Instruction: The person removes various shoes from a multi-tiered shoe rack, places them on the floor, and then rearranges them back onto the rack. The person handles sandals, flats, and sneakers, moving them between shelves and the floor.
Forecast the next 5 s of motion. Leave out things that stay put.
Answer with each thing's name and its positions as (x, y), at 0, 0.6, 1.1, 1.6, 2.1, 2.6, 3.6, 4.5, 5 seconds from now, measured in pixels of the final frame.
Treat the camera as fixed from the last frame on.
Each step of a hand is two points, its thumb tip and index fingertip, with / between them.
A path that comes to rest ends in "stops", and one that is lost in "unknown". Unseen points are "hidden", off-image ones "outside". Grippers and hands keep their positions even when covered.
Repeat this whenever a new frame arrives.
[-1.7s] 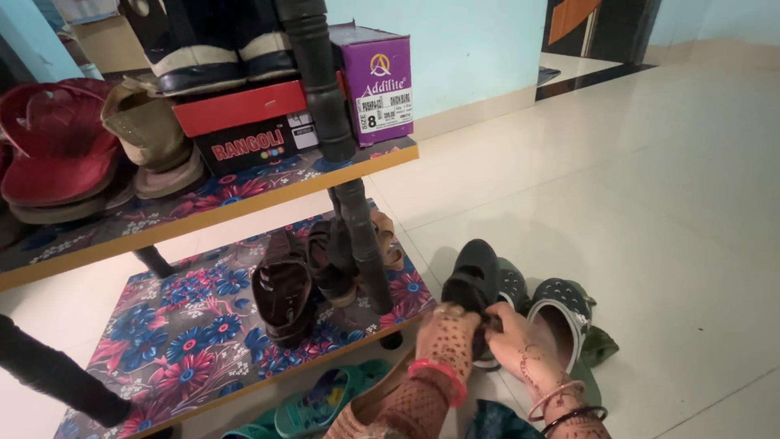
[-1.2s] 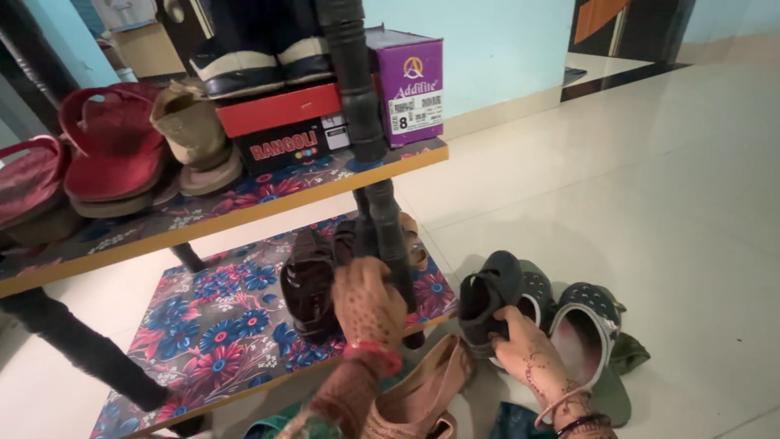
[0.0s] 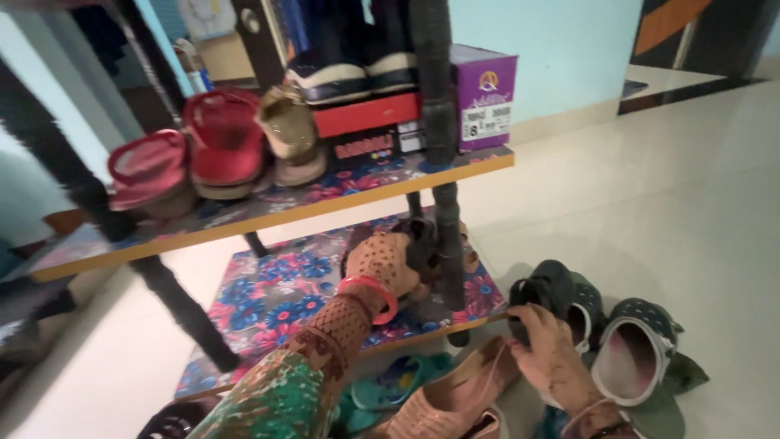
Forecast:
black strap sandal: (418, 248) (486, 289) (613, 291) (594, 356) (616, 362) stops
black strap sandal: hidden (406, 251) (406, 251) (406, 251) (406, 251) (406, 251) (475, 313) (554, 381) (576, 348)
dark brown leather sandal: (357, 248) (357, 248) (357, 248) (357, 248) (357, 248) (357, 248) (357, 248) (357, 248) (362, 268)
left hand: (418, 291)/(407, 257) (487, 348)/(463, 284) (601, 344)/(588, 319) (563, 357)/(563, 336) (478, 343)/(470, 323) (383, 306)/(383, 276) (446, 291)/(428, 265) (512, 341)/(500, 327) (393, 331)/(376, 301)
right hand: (513, 342)/(513, 309) (543, 300)/(530, 289) (636, 301)/(630, 285) (579, 320)/(585, 303) (492, 347)/(477, 304) (473, 350)/(460, 313) (561, 312)/(548, 278) (551, 332)/(569, 300) (473, 366)/(467, 323)

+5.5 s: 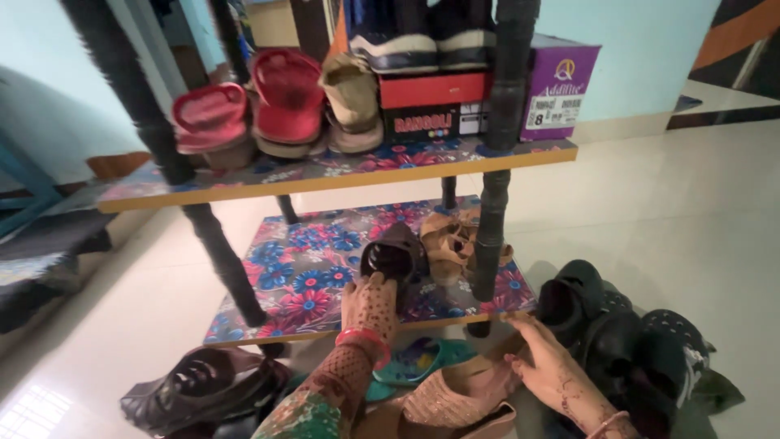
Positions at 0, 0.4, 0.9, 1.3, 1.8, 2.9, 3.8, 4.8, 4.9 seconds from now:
dark brown leather sandal: (392, 259) (393, 283) (402, 380) (356, 374) (396, 369) (421, 371) stops
tan sandal with tan buckle: (444, 248) (444, 248) (444, 248) (444, 248) (444, 248) (444, 248) (387, 269) (376, 285) (376, 285)
tan sandal with metal buckle: (472, 234) (472, 234) (472, 234) (472, 234) (472, 234) (472, 234) (472, 234) (427, 243) (413, 250)
left hand: (390, 309)/(393, 292) (376, 303)/(384, 274) (321, 437)/(329, 382) (272, 383)/(279, 328) (325, 396)/(319, 345) (353, 364)/(334, 317) (344, 347)/(333, 323) (336, 356)/(328, 324) (337, 356)/(330, 323)
right hand: (509, 357)/(508, 314) (502, 358)/(495, 307) (460, 423)/(437, 291) (404, 413)/(412, 361) (445, 389)/(409, 363) (444, 323)/(435, 292) (384, 293)/(378, 280) (428, 274)/(429, 247) (422, 273)/(427, 244)

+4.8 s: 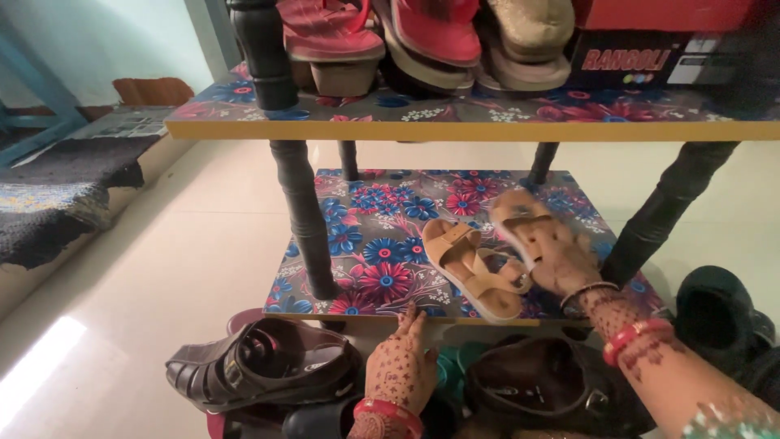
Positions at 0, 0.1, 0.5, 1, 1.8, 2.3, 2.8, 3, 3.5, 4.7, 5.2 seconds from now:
tan sandal with tan buckle: (472, 268) (472, 268) (472, 268) (459, 279) (466, 281) (334, 305) (150, 364) (110, 358) (108, 342) (57, 416) outside
tan sandal with metal buckle: (526, 228) (511, 235) (505, 241) (501, 244) (513, 232) (423, 241) (244, 287) (206, 282) (141, 292) (207, 333) (209, 327)
left hand: (432, 356)/(420, 314) (434, 355)/(423, 314) (442, 361)/(429, 317) (460, 336)/(441, 312) (490, 338)/(460, 303) (374, 396)/(352, 322) (206, 419)/(201, 369) (178, 394)/(185, 353) (160, 357)/(162, 341) (143, 385)/(156, 390) (211, 345)/(224, 341)
right hand: (529, 265)/(530, 233) (525, 264)/(532, 230) (490, 283)/(495, 260) (486, 282)/(488, 264) (508, 283)/(521, 245) (415, 301)/(460, 233) (240, 351)/(281, 284) (204, 338)/(244, 281) (136, 343)/(171, 297) (216, 350)/(236, 302) (221, 350)/(227, 312)

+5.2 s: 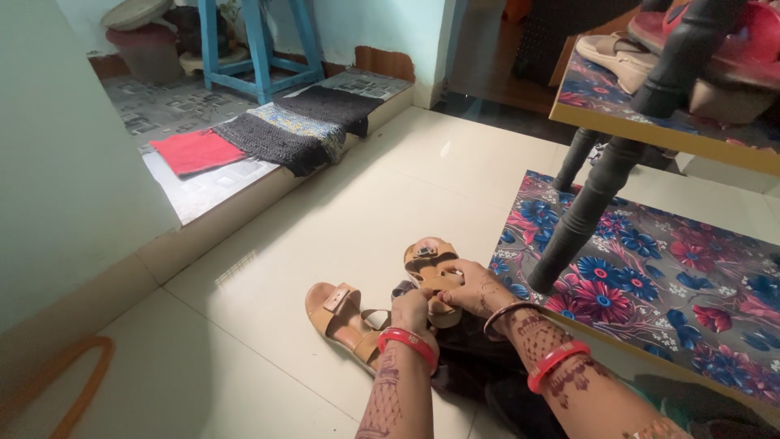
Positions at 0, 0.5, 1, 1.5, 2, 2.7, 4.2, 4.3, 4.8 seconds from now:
tan sandal with metal buckle: (434, 274) (397, 245) (422, 253) (458, 256) (461, 257) (398, 249) (357, 334) stops
left hand: (426, 289)/(430, 290) (406, 258)/(414, 267) (436, 256)/(422, 246) (467, 259)/(458, 240) (472, 262)/(470, 243) (411, 245)/(408, 255) (733, 360)/(726, 296) outside unknown
right hand: (439, 297)/(443, 267) (429, 294)/(418, 250) (453, 265)/(453, 215) (493, 231)/(473, 195) (492, 240)/(476, 205) (445, 266)/(444, 256) (706, 382)/(680, 299) outside unknown

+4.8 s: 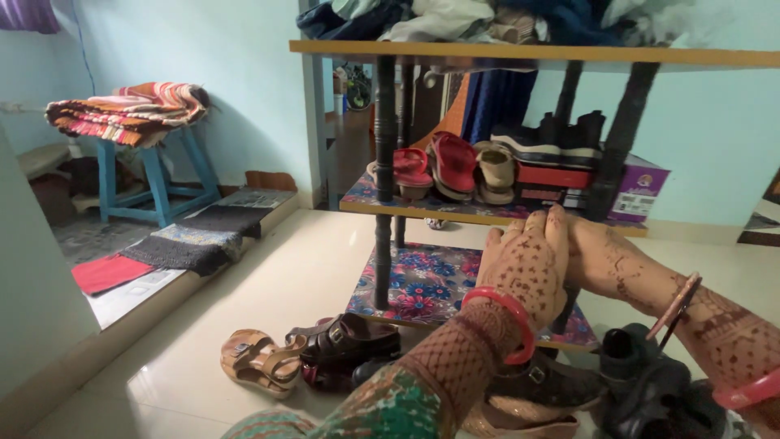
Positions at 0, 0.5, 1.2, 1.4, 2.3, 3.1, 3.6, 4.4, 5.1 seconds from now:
beige-gold shoe: (495, 166) (495, 166) (495, 166) (495, 166) (497, 164) (454, 124) (469, 182) (558, 323) (580, 383)
left hand: (553, 281)/(553, 205) (583, 266)/(599, 204) (456, 217)/(454, 190) (453, 204)/(446, 181) (514, 179)/(496, 159) (449, 133)/(443, 111) (456, 173)/(463, 147) (531, 305)/(527, 277) (497, 280)/(498, 252)
right hand: (536, 262)/(541, 239) (577, 251)/(574, 232) (511, 206)/(518, 171) (498, 193)/(518, 155) (499, 210)/(519, 192) (498, 219)/(506, 201) (476, 214)/(482, 162) (585, 326)/(576, 318) (579, 370)/(569, 362)

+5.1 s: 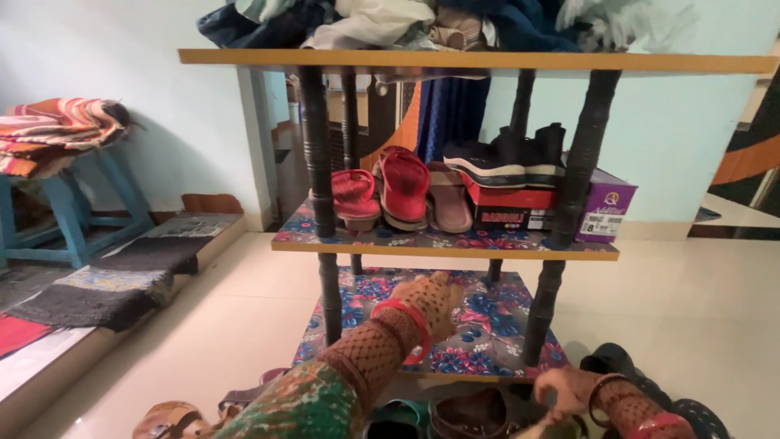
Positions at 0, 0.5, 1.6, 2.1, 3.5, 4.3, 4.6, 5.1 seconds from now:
red flip-flop: (353, 194) (353, 194) (349, 187) (349, 186) (357, 151) (236, 258) (189, 300) (168, 332)
red flip-flop: (403, 185) (403, 185) (387, 174) (390, 167) (416, 180) (234, 302) (190, 337) (200, 323)
left hand: (455, 331)/(455, 294) (405, 272)/(404, 241) (362, 222)/(366, 201) (362, 227)/(367, 199) (356, 177)/(363, 153) (245, 210)/(245, 205) (196, 309)/(189, 301) (186, 347)/(190, 338)
right hand: (553, 414)/(542, 404) (459, 294)/(451, 273) (383, 224)/(383, 196) (394, 206)/(392, 185) (448, 179)/(444, 166) (313, 222)/(314, 212) (256, 283)/(256, 275) (248, 336)/(229, 331)

